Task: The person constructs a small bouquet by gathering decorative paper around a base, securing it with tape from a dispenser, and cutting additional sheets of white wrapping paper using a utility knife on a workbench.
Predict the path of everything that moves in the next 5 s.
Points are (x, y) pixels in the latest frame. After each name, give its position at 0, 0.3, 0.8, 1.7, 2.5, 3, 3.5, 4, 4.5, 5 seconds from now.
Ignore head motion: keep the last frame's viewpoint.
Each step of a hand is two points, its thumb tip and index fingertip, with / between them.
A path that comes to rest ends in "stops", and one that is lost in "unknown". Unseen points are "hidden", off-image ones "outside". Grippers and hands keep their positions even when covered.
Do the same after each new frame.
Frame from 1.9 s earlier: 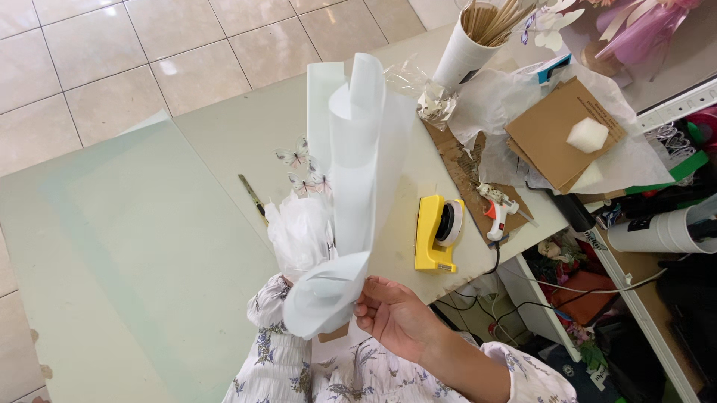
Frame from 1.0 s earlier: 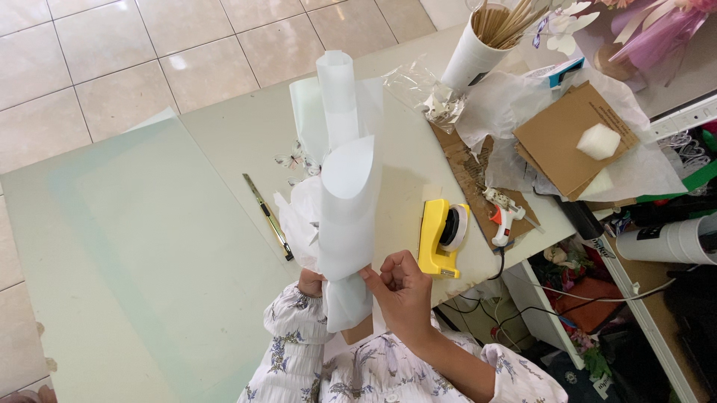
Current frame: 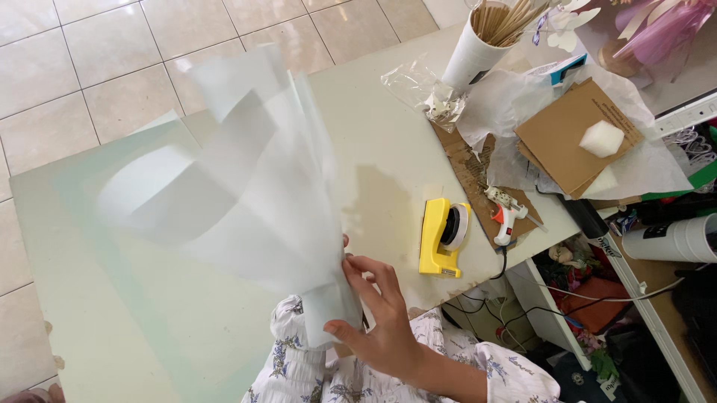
butterfly bouquet wrapped in white paper: (269, 201) (342, 194) (352, 220) (335, 205) (338, 202) (339, 203) (334, 203) (335, 201) (338, 202) (340, 199)
left hand: (323, 263)/(345, 234) (350, 252)/(328, 228) (353, 260)/(338, 253) (346, 243)/(325, 237) (346, 238)/(325, 235) (347, 238)/(326, 234) (345, 238)/(326, 236) (347, 238)/(329, 235) stops
right hand: (328, 322)/(345, 261) (363, 262)/(371, 235) (368, 258)/(364, 255) (429, 252)/(430, 256) (433, 265)/(452, 251) (453, 253)/(453, 250) (462, 264)/(462, 266) (446, 276)/(449, 275) (363, 266)/(362, 264) (351, 273)/(357, 264)

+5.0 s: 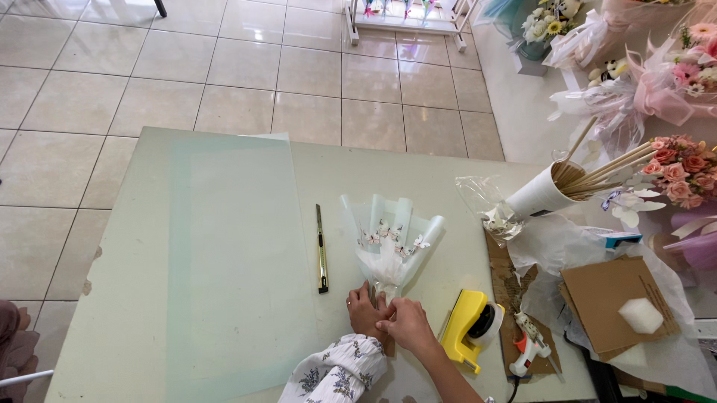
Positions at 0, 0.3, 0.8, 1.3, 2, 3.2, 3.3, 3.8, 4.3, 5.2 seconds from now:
left hand: (381, 295)/(366, 281) (384, 295)/(368, 284) (381, 296)/(351, 276) (377, 292)/(347, 280) (380, 297)/(358, 282) (384, 299)/(370, 285) (383, 299)/(368, 285) (383, 295)/(377, 284) (458, 344)/(464, 368) (459, 365)/(458, 368)
right hand: (378, 326)/(386, 320) (382, 329)/(389, 330) (386, 288)/(388, 287) (366, 282)/(368, 281) (362, 281)/(373, 278) (374, 282)/(387, 284) (373, 282)/(387, 286) (479, 324)/(487, 338) (471, 352)/(470, 358) outside

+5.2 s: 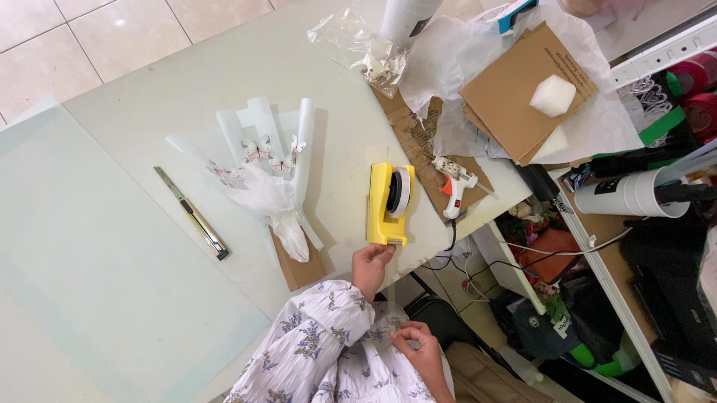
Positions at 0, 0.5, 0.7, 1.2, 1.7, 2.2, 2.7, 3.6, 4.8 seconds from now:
butterfly bouquet wrapped in white paper: (267, 188) (267, 188) (267, 188) (267, 188) (267, 188) (263, 192) (274, 158) (282, 165) (256, 221)
strip of clear tape: (390, 291) (329, 250) (292, 231) (286, 219) (285, 219) (275, 222) hidden hidden hidden
left hand: (393, 247)/(394, 250) (289, 236)/(277, 231) (252, 235)/(245, 239) (247, 229)/(232, 244) (264, 226)/(250, 235) (262, 225)/(248, 231) (233, 216)/(231, 214) (261, 227)/(263, 222) (284, 265)/(276, 250)
right hand: (392, 336)/(393, 339) (365, 271)/(363, 261) (331, 230)/(327, 221) (318, 208)/(317, 208) (305, 210)/(306, 206) (279, 219)/(285, 222) (294, 207)/(295, 192) (310, 232)/(309, 206) (281, 265)/(281, 244)

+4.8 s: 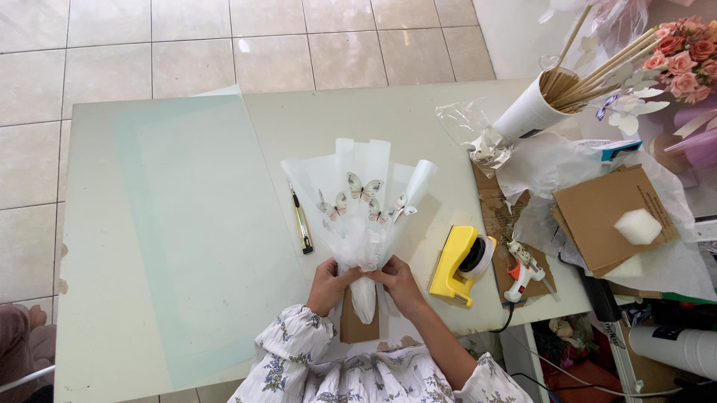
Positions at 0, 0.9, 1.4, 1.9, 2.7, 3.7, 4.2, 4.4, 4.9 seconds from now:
butterfly bouquet wrapped in white paper: (358, 226) (348, 228) (352, 225) (347, 224) (348, 220) (349, 220) (345, 221) stops
left hand: (367, 271)/(360, 257) (353, 276)/(346, 260) stops
right hand: (363, 271)/(366, 255) (419, 192)/(435, 169) (415, 195)/(421, 191) (406, 199)/(416, 185) (395, 215)/(398, 211) (385, 216)/(389, 212) (387, 217)/(390, 218) (392, 216)/(393, 217) (412, 209)/(415, 211)

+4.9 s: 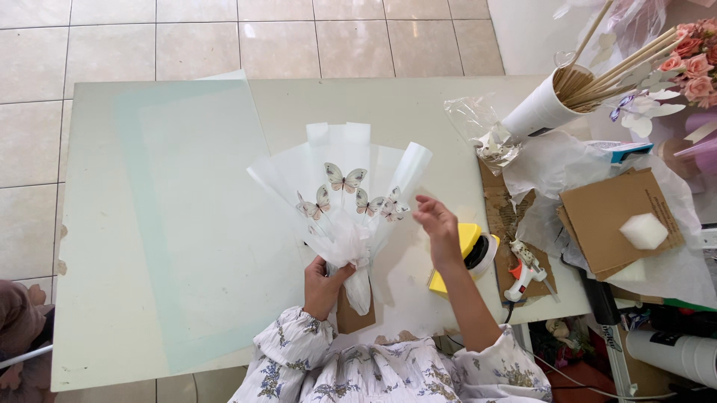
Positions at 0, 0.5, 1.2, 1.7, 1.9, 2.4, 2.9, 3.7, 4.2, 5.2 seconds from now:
butterfly bouquet wrapped in white paper: (344, 217) (348, 219) (361, 222) (369, 225) (382, 228) (386, 237) (386, 237) (384, 231) (382, 178) (393, 154)
left hand: (356, 267)/(345, 250) (351, 271)/(344, 254) (361, 272)/(355, 256) (370, 272)/(367, 260) (339, 247)/(354, 229) (303, 199)/(288, 172) (301, 205)/(292, 180) (305, 185)/(289, 173) (295, 179)/(295, 186) (228, 268)/(219, 263)
right hand: (415, 206)/(418, 208) (427, 175)/(450, 155) (437, 167)/(457, 156) (369, 275)/(374, 255) (384, 279)/(387, 256) (395, 282)/(402, 257) (395, 283)/(401, 259) (394, 280)/(394, 258) (378, 216)/(385, 200) (372, 215)/(378, 207)

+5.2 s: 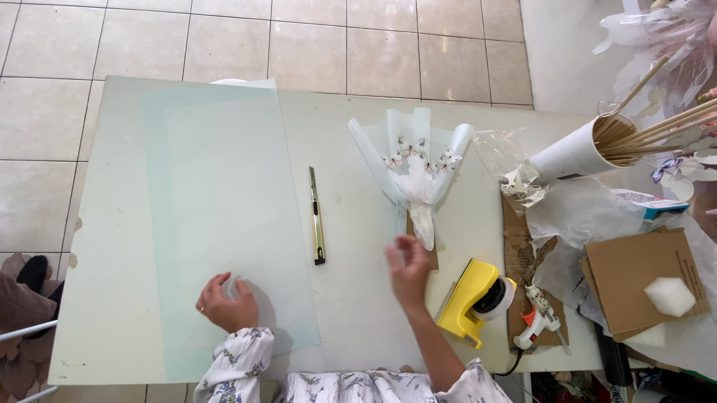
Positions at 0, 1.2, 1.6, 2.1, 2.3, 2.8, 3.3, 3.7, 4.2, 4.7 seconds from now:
pale blue translucent wrapping sheet: (227, 218) (235, 269) (224, 284) (261, 254) (261, 264) (300, 257) (288, 253) (285, 265) (281, 266) (274, 269)
left hand: (236, 281)/(228, 275) (238, 392)/(257, 371) outside/(200, 390) (179, 312)/(115, 295) (202, 310)/(181, 290) (277, 316)/(266, 294) (256, 288)/(261, 282) (279, 284)/(250, 274) (277, 280)/(248, 267) (270, 290)/(238, 267)
right hand: (389, 246)/(396, 239) (297, 248)/(308, 244) (299, 208)/(302, 202) (371, 269)/(382, 258) (389, 253)/(391, 235) (313, 314)/(297, 285) (334, 294)/(311, 280) (316, 303)/(319, 298) (331, 296)/(346, 272) (325, 294)/(339, 269)

